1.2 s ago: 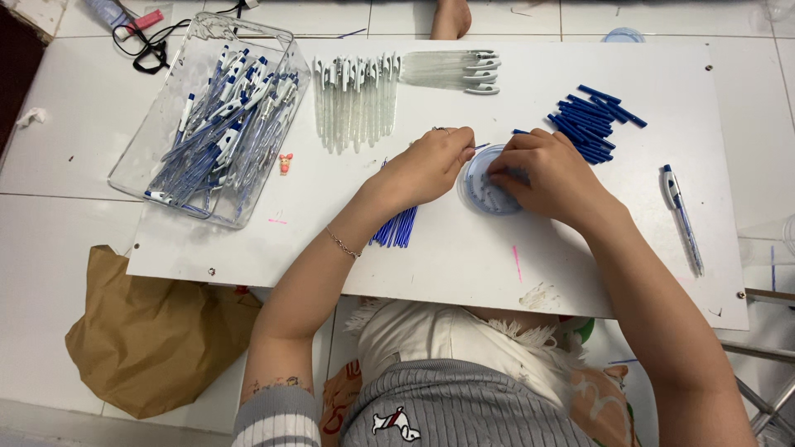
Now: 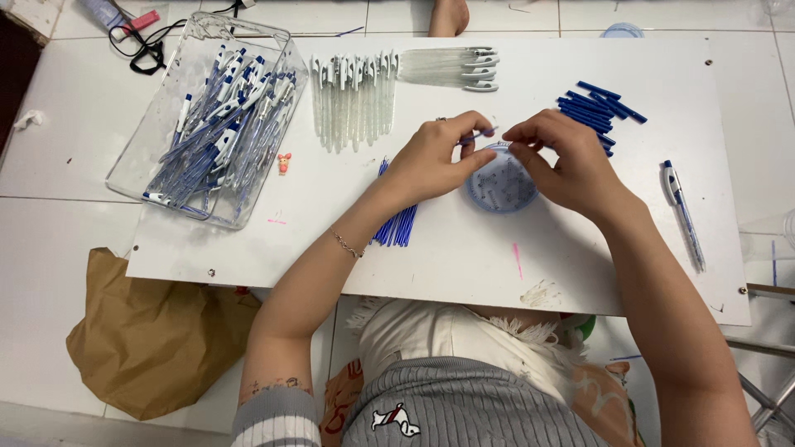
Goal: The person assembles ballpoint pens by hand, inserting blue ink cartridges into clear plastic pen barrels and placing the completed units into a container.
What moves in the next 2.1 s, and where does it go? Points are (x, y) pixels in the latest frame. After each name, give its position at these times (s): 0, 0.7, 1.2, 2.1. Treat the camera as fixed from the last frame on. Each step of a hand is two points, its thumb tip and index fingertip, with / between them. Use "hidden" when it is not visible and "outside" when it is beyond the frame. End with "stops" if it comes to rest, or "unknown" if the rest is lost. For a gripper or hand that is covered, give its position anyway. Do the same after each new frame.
blue ink cartridge: (476, 135) (478, 133) (501, 144) (488, 165)
left hand: (490, 149)/(490, 137) (499, 144)/(504, 144) (496, 155)/(517, 155) (483, 173)/(508, 152)
right hand: (516, 146)/(509, 142) (508, 160)/(505, 138) (527, 127)/(521, 126) (496, 159)/(496, 157)

